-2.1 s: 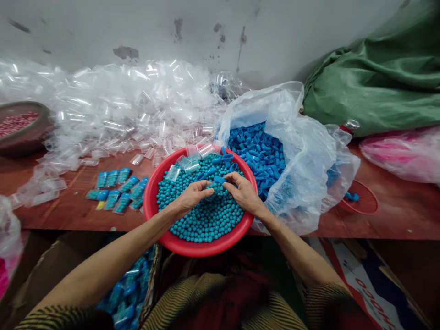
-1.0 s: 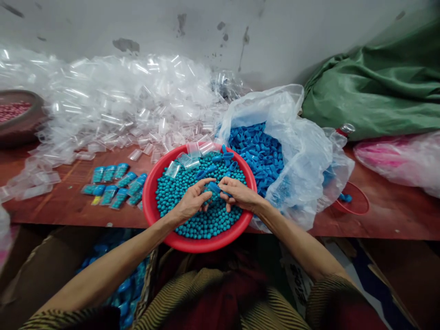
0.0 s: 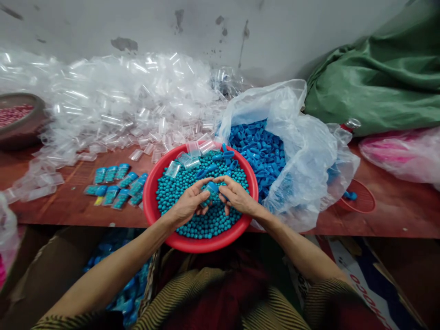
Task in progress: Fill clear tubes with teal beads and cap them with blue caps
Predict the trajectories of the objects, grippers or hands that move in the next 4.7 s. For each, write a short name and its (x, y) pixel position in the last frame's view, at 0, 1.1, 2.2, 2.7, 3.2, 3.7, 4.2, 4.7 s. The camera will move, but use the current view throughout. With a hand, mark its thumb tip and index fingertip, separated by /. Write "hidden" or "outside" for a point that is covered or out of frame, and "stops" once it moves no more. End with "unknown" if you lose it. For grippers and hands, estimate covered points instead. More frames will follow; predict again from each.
clear tube of teal beads: (210, 197) (205, 196) (208, 204) (203, 203) (203, 212) (118, 189) (126, 193) (126, 193)
blue cap: (212, 188) (208, 188) (208, 191) (207, 190) (200, 198) (127, 180) (135, 184) (135, 184)
clear tube of teal beads: (173, 169) (173, 169) (173, 169) (173, 169) (173, 169) (173, 169) (178, 170) (192, 181)
blue cap: hidden hidden hidden hidden hidden (202, 174) (208, 187) (213, 191)
left hand: (214, 191)/(214, 180) (212, 191)/(210, 183) (217, 192)/(214, 187) (204, 189)/(208, 182) (208, 201)/(206, 195) (133, 180)/(129, 171) (183, 173)/(181, 167) (194, 187)/(194, 182)
right hand: (216, 187)/(212, 183) (220, 184)/(218, 177) (199, 212)/(205, 186) (209, 218)/(211, 176) (196, 223)/(197, 193) (209, 175)/(206, 173) (216, 188)/(217, 190) (222, 188)/(221, 191)

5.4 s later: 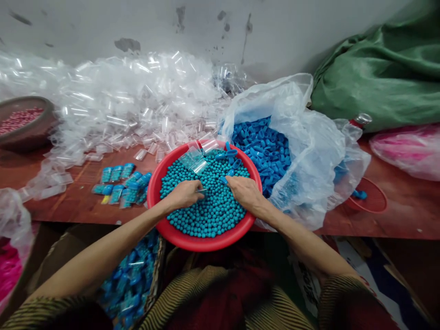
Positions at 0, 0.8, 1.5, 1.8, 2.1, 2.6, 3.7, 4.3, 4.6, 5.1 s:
clear tube of teal beads: (201, 191) (205, 189) (213, 186) (210, 190) (212, 193) (210, 195) (207, 201) (210, 202) (212, 201) (135, 186)
blue cap: (224, 181) (219, 177) (224, 178) (218, 180) (218, 181) (215, 186) (212, 193) (210, 189) (210, 187) (143, 179)
left hand: (204, 195)/(202, 192) (214, 188)/(210, 187) (223, 183)/(219, 183) (218, 186)/(214, 186) (220, 189)/(219, 183) (218, 187)/(216, 178) (217, 195)/(215, 187) (216, 192)/(215, 185) (218, 190)/(216, 186) (146, 182)/(144, 172)
right hand: (229, 184)/(227, 185) (225, 182)/(219, 175) (228, 181)/(223, 176) (223, 184)/(218, 180) (223, 186)/(217, 181) (222, 190)/(215, 188) (223, 190)/(216, 178) (203, 211)/(207, 182) (203, 212)/(206, 183) (216, 199)/(211, 185)

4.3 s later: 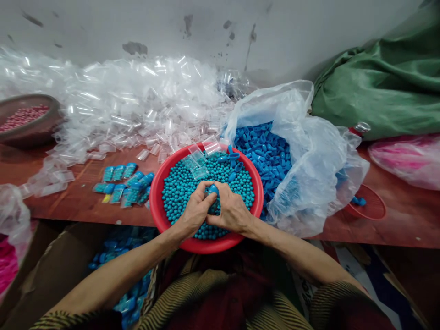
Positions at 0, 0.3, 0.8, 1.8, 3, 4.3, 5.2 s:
clear tube of teal beads: (212, 204) (214, 203) (138, 186) (136, 189) stops
blue cap: (212, 191) (212, 189) (147, 179) stops
clear tube of teal beads: (200, 172) (200, 172) (200, 172) (208, 170) (215, 188) (207, 188) (207, 191)
blue cap: hidden hidden hidden (213, 160) (226, 177) (213, 180) (211, 184)
left hand: (220, 193)/(218, 187) (221, 192)/(219, 187) (149, 181)/(148, 171) (214, 168)/(207, 171) (224, 193)/(222, 187) (216, 190)/(213, 184) (217, 188)/(215, 180)
right hand: (205, 212)/(210, 184) (205, 214)/(209, 184) (218, 201)/(213, 187) (217, 170)/(211, 165) (227, 171)/(228, 168) (215, 180)/(212, 179) (216, 189)/(211, 192)

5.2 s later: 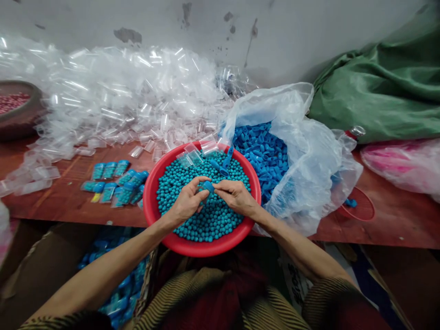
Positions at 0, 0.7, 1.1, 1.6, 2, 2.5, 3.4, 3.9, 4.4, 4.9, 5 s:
clear tube of teal beads: (204, 193) (205, 193) (209, 196) (208, 197) (207, 198) (210, 201) stops
blue cap: (208, 186) (211, 185) (211, 186) (212, 187) (210, 187) (210, 188) (212, 188) (212, 190) (213, 194) stops
left hand: (214, 191)/(213, 182) (214, 191)/(211, 177) (218, 193)/(216, 177) (215, 192)/(214, 173) (217, 193)/(216, 180) (218, 192)/(217, 181) (217, 194)/(216, 178) (218, 194)/(218, 183) (218, 196)/(217, 191) (215, 199)/(215, 190) (215, 201)/(215, 191)
right hand: (213, 192)/(208, 194) (210, 196)/(207, 178) (202, 211)/(211, 176) (217, 184)/(212, 179) (218, 188)/(212, 184) (203, 210)/(209, 180) (218, 186)/(212, 181) (202, 211)/(210, 180) (211, 203)/(208, 188) (216, 197)/(209, 188) (217, 199)/(210, 191)

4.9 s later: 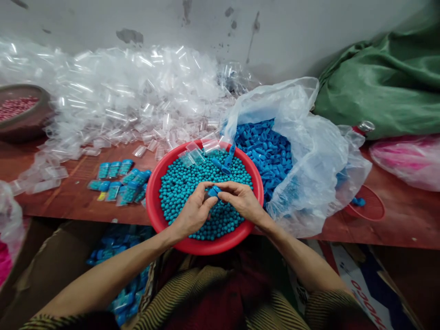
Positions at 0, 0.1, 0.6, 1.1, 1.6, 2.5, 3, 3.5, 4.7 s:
clear tube of teal beads: (211, 199) (211, 200) (212, 202) (213, 208) (215, 206) (154, 210) (122, 211) stops
blue cap: (214, 192) (214, 194) (217, 197) (212, 191) (211, 192) (154, 211) (121, 222) stops
clear tube of teal beads: hidden hidden hidden hidden (195, 154) (195, 154) (195, 154) (195, 154) (199, 173)
left hand: (217, 197)/(217, 188) (217, 199)/(217, 189) (218, 204)/(218, 200) (217, 193)/(219, 186) (218, 192)/(218, 189) (161, 193)/(163, 180) (148, 189)/(153, 183) (148, 205)/(158, 196) (200, 182)/(203, 180)
right hand: (218, 195)/(210, 186) (219, 197)/(211, 189) (220, 200)/(215, 195) (205, 222)/(211, 186) (205, 214)/(208, 185) (210, 212)/(205, 199) (212, 211)/(208, 201) (210, 209)/(205, 201) (223, 172)/(222, 168)

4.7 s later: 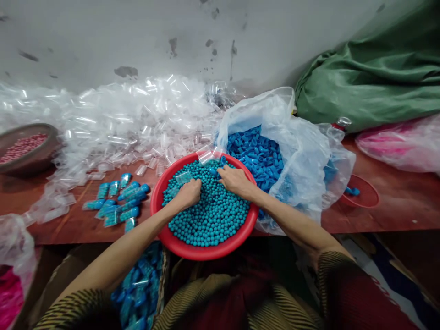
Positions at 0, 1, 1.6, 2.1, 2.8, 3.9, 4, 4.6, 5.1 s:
clear tube of teal beads: (198, 183) (201, 193) (202, 201) (203, 200) (204, 203) (207, 202) (207, 203) (207, 208) hidden
blue cap: hidden (221, 181) (218, 182) (211, 191) (207, 195) (209, 192) (208, 194) (205, 195) hidden
left hand: (200, 192)/(202, 190) (208, 193)/(203, 192) (209, 194)/(203, 200) (209, 197)/(205, 198) (213, 199)/(210, 189) (214, 199)/(210, 186) (214, 199)/(211, 186) (212, 199)/(211, 193) unknown
right hand: (220, 180)/(218, 176) (222, 189)/(222, 188) (216, 188)/(217, 187) (217, 193)/(209, 189) (214, 196)/(207, 197) (211, 200)/(206, 189) (207, 212)/(205, 189) (200, 220)/(201, 191) (200, 212)/(196, 202)

